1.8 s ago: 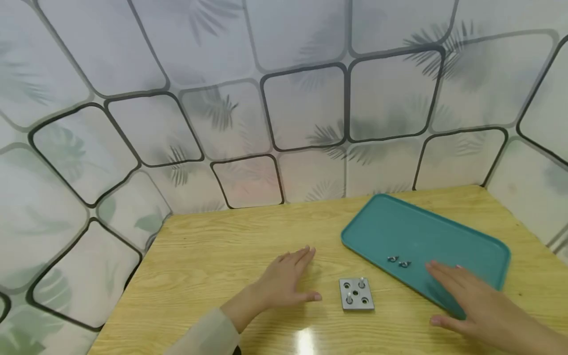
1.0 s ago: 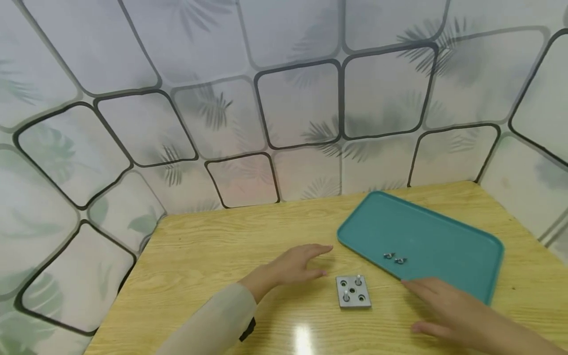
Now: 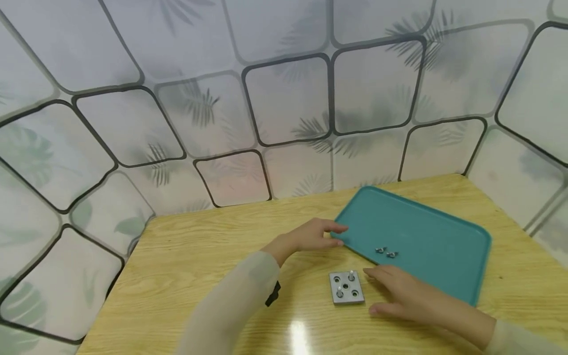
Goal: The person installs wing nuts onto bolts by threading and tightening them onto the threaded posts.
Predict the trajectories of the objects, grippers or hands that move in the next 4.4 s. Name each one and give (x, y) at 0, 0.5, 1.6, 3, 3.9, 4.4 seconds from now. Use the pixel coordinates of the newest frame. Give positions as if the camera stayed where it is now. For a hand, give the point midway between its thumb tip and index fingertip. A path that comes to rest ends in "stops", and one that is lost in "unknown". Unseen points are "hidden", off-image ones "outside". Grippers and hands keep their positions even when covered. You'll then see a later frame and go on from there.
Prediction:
small metal wing nut: (381, 250) (381, 250) (380, 249) (365, 241) (340, 256) (335, 271)
left hand: (345, 236) (352, 237) (382, 246) (363, 240) (338, 257) (332, 270)
right hand: (366, 288) (356, 286) stops

